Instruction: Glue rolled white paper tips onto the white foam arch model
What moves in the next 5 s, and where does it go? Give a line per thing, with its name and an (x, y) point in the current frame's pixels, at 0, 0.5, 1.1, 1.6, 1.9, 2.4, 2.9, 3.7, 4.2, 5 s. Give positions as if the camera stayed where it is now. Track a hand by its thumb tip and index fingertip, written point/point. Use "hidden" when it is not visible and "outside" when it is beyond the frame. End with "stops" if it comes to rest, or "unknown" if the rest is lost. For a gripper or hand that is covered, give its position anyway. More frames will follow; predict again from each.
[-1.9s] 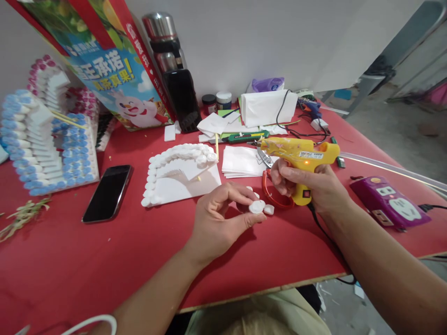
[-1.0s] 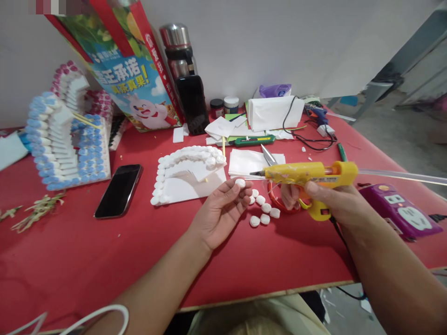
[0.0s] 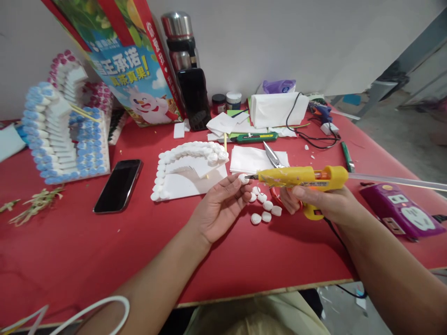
yellow hot glue gun: (306, 181) (305, 180) (304, 181) (304, 179) (312, 177) (325, 165) (323, 165) stops
rolled white paper tip: (244, 179) (243, 178) (242, 177) (242, 177) (246, 180) (247, 220) (172, 193) (173, 194) stops
left hand: (242, 182)/(243, 178) (242, 182)/(243, 176) (241, 182)/(239, 176) (242, 180)/(242, 175) (248, 183)/(246, 177) (248, 218)/(244, 214) (174, 194)/(170, 193) (175, 194)/(170, 195) (174, 204)/(171, 187) (172, 198)/(183, 193)
right hand: (291, 190)/(295, 206) (291, 190)/(295, 206) (290, 192)/(295, 207) (289, 189)/(296, 205) (305, 186)/(302, 204) (324, 166)/(310, 188) (322, 166)/(308, 187) stops

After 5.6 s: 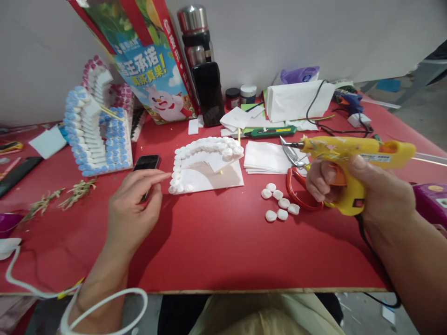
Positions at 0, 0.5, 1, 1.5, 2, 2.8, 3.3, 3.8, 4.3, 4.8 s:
yellow hot glue gun: (352, 158) (356, 157) (367, 153) (357, 160) (326, 174) (323, 173) stops
rolled white paper tip: (266, 194) (266, 194) (268, 191) (264, 186) (262, 181) (254, 169) stops
left hand: (161, 187)/(174, 177) (222, 225)/(238, 234) (267, 196)/(273, 192) (270, 190)/(264, 186) (270, 184)/(260, 178) (257, 173)/(257, 165) stops
right hand: (350, 159)/(335, 183) (351, 158)/(334, 179) (361, 152)/(341, 176) (342, 164)/(330, 186) (311, 184)/(314, 203) (312, 175)/(316, 200) (308, 177)/(318, 200) stops

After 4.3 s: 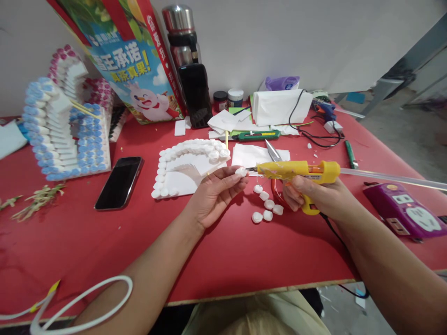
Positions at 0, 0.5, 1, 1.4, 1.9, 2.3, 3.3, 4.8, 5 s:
yellow hot glue gun: (301, 175) (302, 175) (301, 175) (300, 175) (311, 171) (317, 167) (312, 168) stops
rolled white paper tip: (241, 172) (240, 172) (240, 172) (240, 172) (245, 181) (202, 199) (185, 190) (181, 191) (181, 191)
left hand: (241, 177)/(239, 170) (242, 177)/(240, 170) (241, 178)/(239, 170) (241, 178)/(239, 169) (247, 185)/(243, 178) (202, 204)/(205, 198) (185, 192)/(193, 186) (170, 206)/(182, 181) (174, 212)/(191, 187)
right hand: (291, 179)/(299, 199) (290, 180)/(300, 202) (291, 180)/(300, 202) (290, 179)/(300, 201) (307, 170)/(307, 197) (312, 164)/(308, 193) (306, 164)/(303, 193) stops

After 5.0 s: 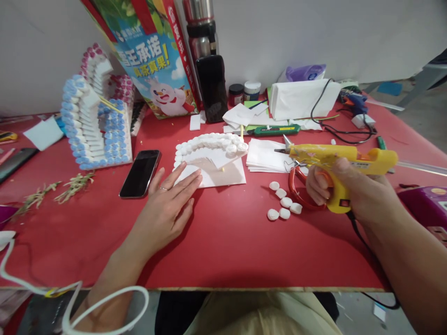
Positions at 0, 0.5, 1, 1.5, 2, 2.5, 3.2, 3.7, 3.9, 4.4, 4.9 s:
yellow hot glue gun: (339, 163) (340, 163) (339, 164) (340, 163) (339, 163) (341, 163) (364, 150) (359, 155) (331, 171) (317, 174) (316, 176)
rolled white paper tip: (274, 185) (274, 185) (274, 185) (274, 185) (274, 185) (274, 185) (274, 185) (263, 185) (257, 183) (252, 174) (253, 172)
left hand: (190, 202)/(207, 179) (190, 201)/(200, 174) (187, 191)/(191, 178) (188, 188)/(195, 181) (189, 188)/(195, 181) (193, 198)/(204, 180) (273, 190)/(285, 183) (273, 189)/(275, 181) (263, 185)/(265, 172) (257, 177)/(257, 166) (256, 173)/(253, 166)
right hand: (333, 159)/(328, 190) (333, 159)/(327, 190) (334, 157)/(329, 189) (334, 158)/(329, 189) (335, 158)/(327, 188) (335, 158)/(328, 189) (362, 138)/(343, 172) (359, 147)/(336, 181) (333, 169)/(312, 194) (314, 178)/(300, 196) (307, 177)/(305, 203)

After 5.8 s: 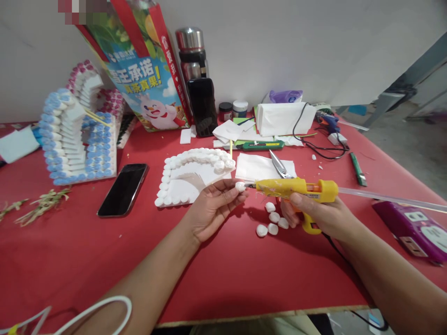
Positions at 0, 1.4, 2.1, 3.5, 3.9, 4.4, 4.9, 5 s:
yellow hot glue gun: (299, 193) (317, 182) (318, 181) (318, 181) (318, 181) (320, 180) (324, 179) (323, 179)
rolled white paper tip: (240, 187) (243, 205) (195, 196) stops
left hand: (242, 191)/(238, 183) (245, 207)/(244, 204) (198, 199)/(193, 199) (193, 203)/(200, 194) (191, 201)/(200, 197) (190, 208)/(199, 194) (193, 220)/(203, 190) (193, 220)/(204, 191)
right hand: (289, 196)/(295, 221) (311, 178)/(305, 208) (313, 177)/(306, 206) (312, 178)/(305, 206) (313, 178)/(306, 206) (314, 176)/(307, 205) (319, 174)/(309, 203) (318, 174)/(309, 203)

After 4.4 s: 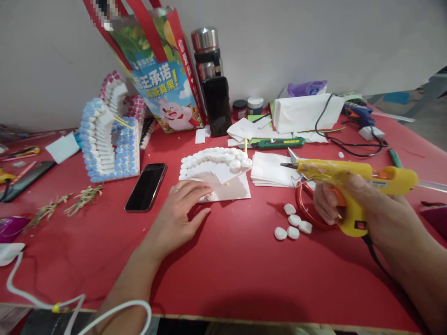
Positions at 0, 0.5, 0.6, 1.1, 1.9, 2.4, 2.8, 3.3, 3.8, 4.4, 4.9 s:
yellow hot glue gun: (353, 181) (359, 179) (357, 179) (363, 171) (369, 170) (352, 172) (349, 174) (357, 175) (358, 172) (344, 177) (349, 173)
rolled white paper tip: (290, 209) (290, 209) (290, 209) (290, 209) (279, 205) (269, 216) (323, 334) hidden hidden hidden hidden
cluster of four rolled white paper tips: (293, 228) (293, 228) (293, 228) (293, 228) (293, 228) (293, 228) (293, 228) (301, 225) (298, 222) (286, 221) (276, 220)
left hand: (206, 205)/(215, 192) (209, 218)/(219, 188) (209, 218)/(219, 189) (255, 224)/(273, 212) (286, 213)/(274, 206) (278, 210)/(269, 202) (276, 205)/(277, 203) (303, 236)/(312, 215) (317, 260)/(318, 230) (297, 229)/(290, 222) (293, 249)/(281, 199)
right hand: (345, 176)/(335, 208) (352, 173)/(338, 206) (350, 174)/(338, 206) (359, 165)/(342, 197) (365, 161)/(344, 193) (344, 165)/(332, 197) (345, 165)/(334, 197) (352, 161)/(337, 195) (361, 160)/(338, 193) (341, 167)/(329, 197) (344, 165)/(330, 194)

